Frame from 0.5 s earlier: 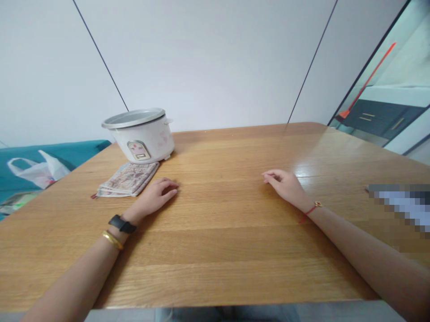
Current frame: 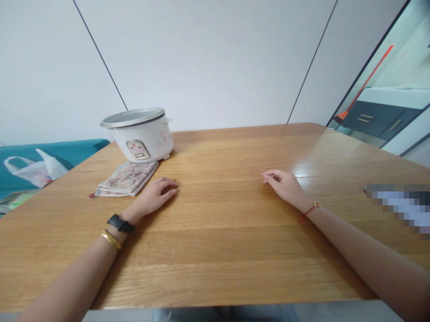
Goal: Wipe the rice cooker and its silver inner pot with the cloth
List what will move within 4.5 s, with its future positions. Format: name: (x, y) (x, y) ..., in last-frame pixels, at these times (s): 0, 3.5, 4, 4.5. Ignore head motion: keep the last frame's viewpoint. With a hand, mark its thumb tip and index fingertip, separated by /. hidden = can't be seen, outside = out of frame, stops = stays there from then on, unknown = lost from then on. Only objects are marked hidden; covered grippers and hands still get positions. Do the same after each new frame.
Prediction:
white rice cooker body: (142, 140) (195, 139) (225, 135) (226, 135)
silver inner pot: (133, 117) (191, 113) (225, 110) (224, 109)
left hand: (177, 190)/(178, 187) (159, 112)/(167, 116) (202, 111)/(202, 115) (191, 136)/(188, 130)

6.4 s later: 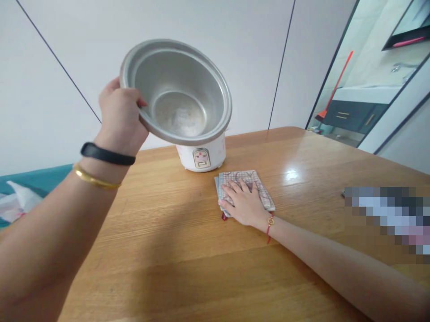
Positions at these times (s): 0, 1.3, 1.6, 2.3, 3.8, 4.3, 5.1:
silver inner pot: (177, 93) (189, 188) (187, 185) (196, 179) hidden (211, 202) (173, 174)
patterned cloth: (245, 192) (188, 202) (193, 197) (202, 187) hidden (206, 139) (188, 157)
left hand: (147, 104)/(137, 91) (161, 199)/(157, 180) (163, 194)/(156, 178) (176, 187)/(159, 158) unknown
right hand: (220, 201)/(223, 186) (189, 210)/(195, 205) unknown

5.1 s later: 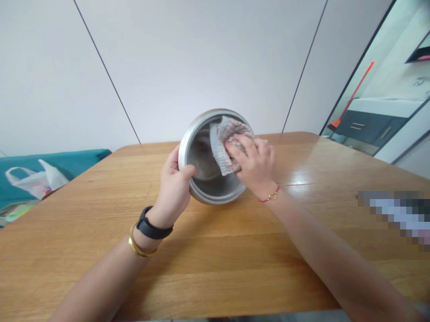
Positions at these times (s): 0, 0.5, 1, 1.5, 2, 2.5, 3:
silver inner pot: (215, 157) (237, 164) (224, 158) (208, 144) (211, 144) (236, 155) (241, 164)
patterned cloth: (230, 143) (214, 170) (209, 180) (274, 117) (276, 131) (291, 131) (293, 127)
left hand: (198, 171)/(195, 145) (210, 184)/(212, 155) (198, 177)/(199, 144) (183, 162)/(176, 133) (182, 163)/(175, 135) (215, 217)/(205, 139) (213, 194)/(220, 204)
right hand: (237, 158)/(229, 143) (218, 176)/(202, 162) (216, 189)/(201, 183) (270, 122)/(274, 111) (261, 125)/(258, 129) (269, 137)/(276, 128) (274, 128)/(277, 121)

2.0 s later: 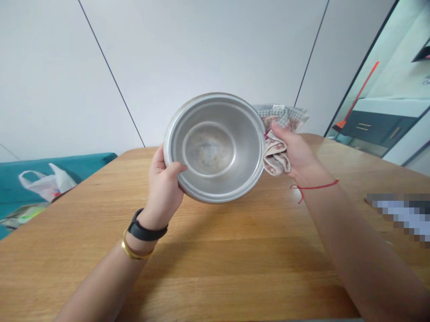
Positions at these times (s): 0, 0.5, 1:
silver inner pot: (215, 148) (240, 158) (245, 166)
patterned cloth: (279, 134) (294, 134) (297, 130)
left hand: (187, 166)/(181, 139) (220, 219)/(210, 143) (218, 197)/(225, 206)
right hand: (264, 128)/(261, 132) (273, 140)/(279, 131) (277, 131)/(280, 124)

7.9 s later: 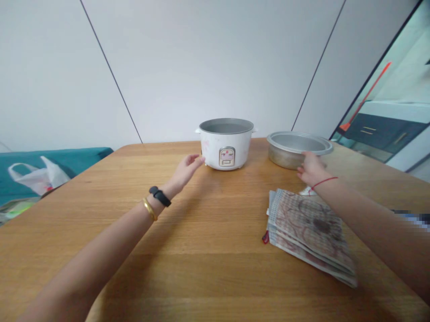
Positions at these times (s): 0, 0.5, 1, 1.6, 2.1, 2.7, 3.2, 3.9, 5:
white rice cooker body: (226, 145) (221, 149) (215, 154) (225, 177) (235, 172) (219, 169) (231, 180) (238, 178) (235, 175)
patterned cloth: (309, 233) (303, 223) (291, 211) (245, 189) (243, 164) (241, 136) (240, 143) (206, 211) (226, 216)

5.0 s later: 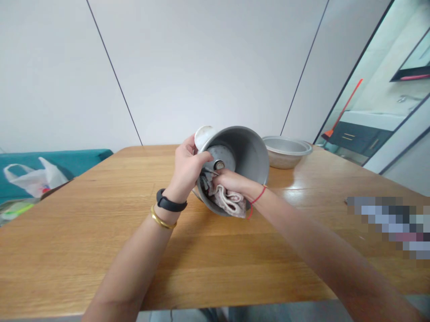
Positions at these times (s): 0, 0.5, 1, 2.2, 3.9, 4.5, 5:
white rice cooker body: (232, 165) (227, 161) (218, 166) (225, 173) (221, 168) (224, 188) (216, 164)
patterned cloth: (226, 195) (223, 203) (276, 163) (262, 174) hidden hidden (261, 158)
left hand: (213, 157)/(214, 135) (206, 155)/(205, 135) (190, 154)/(188, 144) (209, 181)/(203, 171) (160, 152)/(167, 151) (152, 149)/(162, 157) (172, 133)/(184, 139)
right hand: (211, 183)/(212, 184) (207, 189)/(199, 192) (277, 159)/(267, 147) (257, 185)/(262, 166) (264, 158)/(239, 159) unknown

